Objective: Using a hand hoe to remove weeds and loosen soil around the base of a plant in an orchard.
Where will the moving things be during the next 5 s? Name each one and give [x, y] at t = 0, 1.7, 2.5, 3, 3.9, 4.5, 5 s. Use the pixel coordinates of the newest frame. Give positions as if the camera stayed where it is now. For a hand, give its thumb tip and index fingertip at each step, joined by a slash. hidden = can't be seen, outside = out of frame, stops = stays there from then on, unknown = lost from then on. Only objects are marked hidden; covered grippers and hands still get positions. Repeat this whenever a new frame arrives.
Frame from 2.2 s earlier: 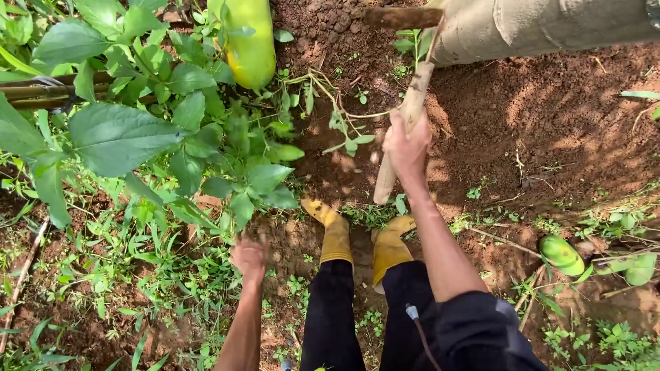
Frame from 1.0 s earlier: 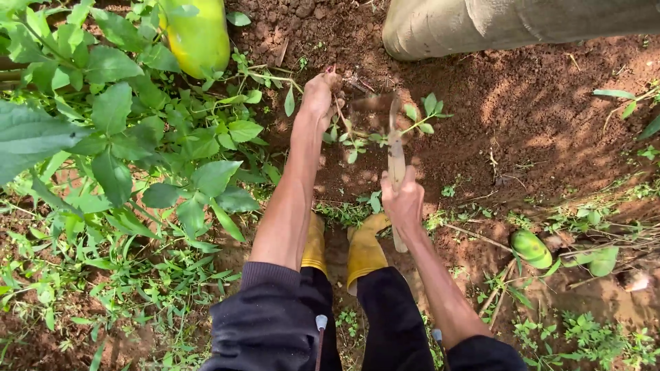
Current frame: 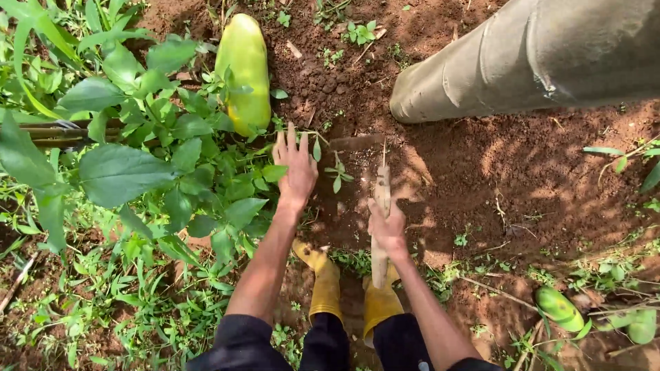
hand hoe with wooden handle: [383, 190] [329, 187] [315, 176] [291, 210] [276, 200] [270, 209] [283, 201]
bunch of broad-leaved weeds: [165, 170] [156, 198] [246, 233] [234, 229] [265, 229] [267, 233] [266, 259]
left hand: [312, 157]/[305, 132] [202, 186]/[206, 165] [234, 201]/[241, 206] [237, 203]/[247, 209] [259, 192]/[259, 192] [253, 187]/[256, 186] [237, 209]/[245, 200]
right hand: [374, 202]/[374, 206] [323, 201]/[321, 203] [304, 186]/[304, 187] [285, 222]/[286, 223] [273, 215]/[274, 211] [268, 222]/[270, 217] [283, 213]/[289, 209]

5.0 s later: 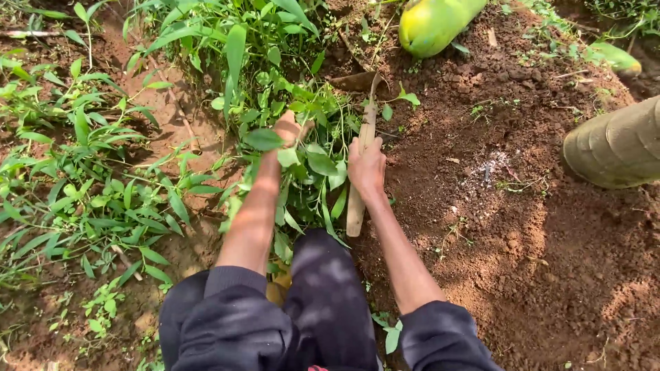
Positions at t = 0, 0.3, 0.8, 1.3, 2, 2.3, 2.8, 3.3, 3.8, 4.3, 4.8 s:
hand hoe with wooden handle: [367, 132] [360, 126] [370, 121] [368, 123] [366, 123] [395, 107] [372, 138] [397, 144] [426, 134] [426, 137] [374, 148]
bunch of broad-leaved weeds: [301, 160] [293, 171] [296, 173] [296, 173] [286, 161] [280, 168] [259, 168] [279, 166] [293, 172] [284, 164] [291, 162]
left hand: [296, 118]/[312, 118] [304, 86]/[286, 96] [330, 143]/[307, 125] [309, 139]/[309, 136] [305, 136]/[306, 134] [313, 132]/[304, 132] [297, 134]/[295, 128] [299, 132]/[300, 127] [337, 135]/[371, 103] [334, 133]/[329, 134] [307, 145]/[293, 118]
right hand: [354, 145]/[359, 151] [368, 155]/[363, 142] [358, 136]/[371, 138] [355, 136]/[370, 138] [353, 148]/[361, 155] [366, 143]/[373, 143] [358, 161]/[361, 168] [384, 176]/[391, 176] [396, 163]/[401, 166] [401, 163]/[400, 164] [359, 171]/[364, 178]

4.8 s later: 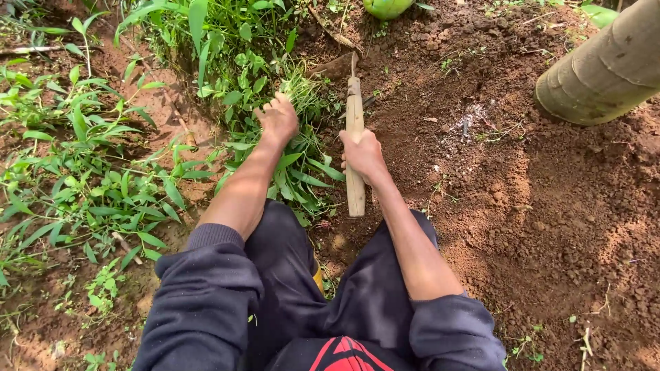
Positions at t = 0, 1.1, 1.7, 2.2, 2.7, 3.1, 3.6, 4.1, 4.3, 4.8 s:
hand hoe with wooden handle: [355, 111] [351, 64] [349, 64] [346, 92] [341, 96] [347, 92] [342, 95] [353, 77] [347, 82] [341, 96]
left hand: [297, 126]/[281, 101] [309, 117]/[298, 132] [292, 130]/[290, 136] [292, 115]/[293, 137] [302, 122]/[296, 137] [288, 109]/[288, 132] [297, 126]/[290, 128] [292, 126]/[283, 129] [296, 123]/[286, 123] [291, 131]/[290, 141]
right hand: [341, 135]/[349, 144] [333, 102]/[340, 100] [334, 99]/[343, 96] [335, 123]/[343, 123] [341, 124]/[348, 120] [338, 122]/[344, 121] [333, 128]/[340, 127] [337, 109]/[343, 104] [334, 115]/[338, 116] [330, 118]/[335, 124]

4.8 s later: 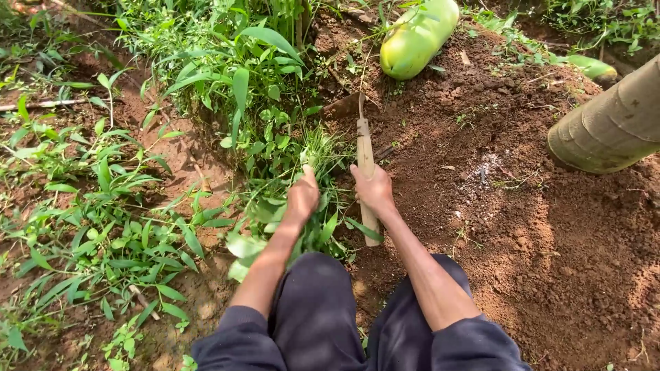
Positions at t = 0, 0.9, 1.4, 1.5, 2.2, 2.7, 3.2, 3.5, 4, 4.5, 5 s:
hand hoe with wooden handle: [364, 147] [392, 151] [357, 184] [360, 185] [343, 165] [357, 198] [372, 160] [342, 159] [339, 160] [361, 113] [346, 165]
right hand: [354, 169]/[358, 173] [365, 177]/[367, 180] [342, 205]/[342, 209] [346, 206]/[345, 211] [330, 190]/[332, 195] [340, 216]/[343, 223] [344, 180]/[345, 185] [332, 192]/[332, 198] [328, 192]/[333, 196] [340, 151]/[340, 152] [333, 192]/[333, 197]

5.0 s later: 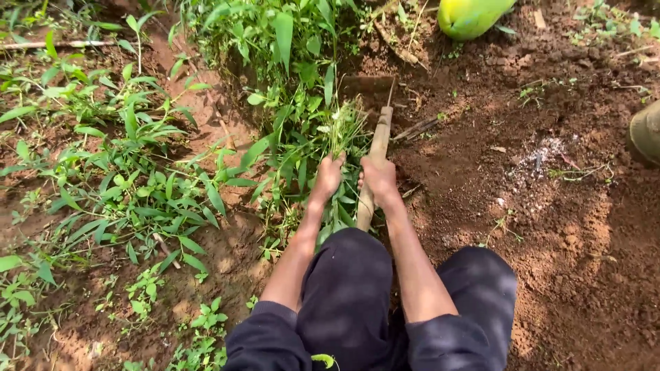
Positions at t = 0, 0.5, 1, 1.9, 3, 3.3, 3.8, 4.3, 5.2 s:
hand hoe with wooden handle: [381, 136] [434, 111] [382, 139] [381, 151] [366, 214] [359, 219] [369, 166] [374, 174] [357, 179]
bunch of broad-leaved weeds: [334, 170] [343, 177] [336, 173] [303, 226] hidden hidden hidden hidden hidden
grass stalk with long narrow leaves: hidden hidden hidden hidden hidden hidden hidden [305, 163] [317, 171]
left hand: [345, 160]/[340, 160] [350, 161]/[343, 161] [347, 160]/[341, 162] [308, 229]/[293, 228] [330, 183]/[325, 181] [306, 182]/[308, 176] [290, 204]/[291, 204] [339, 146]/[321, 129] [309, 196]/[317, 202]
right hand: [362, 164]/[362, 169] [396, 139]/[397, 135] [366, 170]/[366, 174] [364, 176]/[363, 180] [377, 209]/[362, 217] [369, 208]/[359, 215] [357, 183]/[351, 191] [360, 190]/[362, 194] [344, 190]/[342, 201]

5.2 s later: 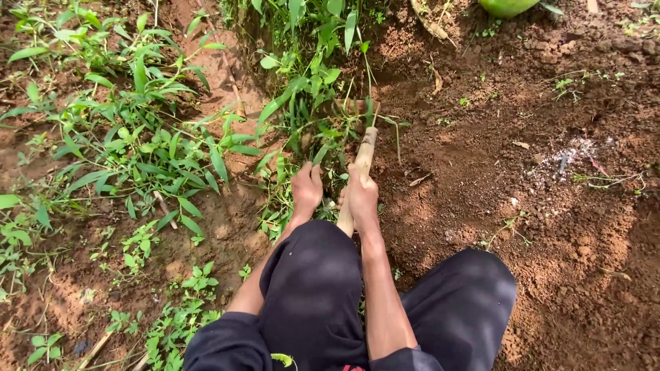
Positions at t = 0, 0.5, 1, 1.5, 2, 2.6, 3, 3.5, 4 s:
hand hoe with wooden handle: [365, 153] [365, 168] [337, 181] [399, 143] [356, 159] [394, 137] [345, 181] [334, 208] [400, 187]
grass stalk with long narrow leaves: [325, 139] [321, 140] [247, 121] hidden hidden hidden hidden hidden hidden
left hand: [314, 165]/[322, 172] [306, 173]/[310, 173] [240, 159]/[241, 157] [338, 127]/[321, 110] [336, 127]/[317, 102] [299, 147]/[296, 149] [287, 167]/[270, 159] [311, 156]/[307, 158] [317, 160]/[317, 154]
right hand: [351, 162]/[347, 173] [352, 176]/[350, 180] [346, 189]/[352, 194] [372, 154]/[369, 153] [344, 172]/[339, 183] [371, 147]/[366, 156] [335, 194]/[340, 201] [361, 204]/[360, 204] [384, 191]/[371, 191]

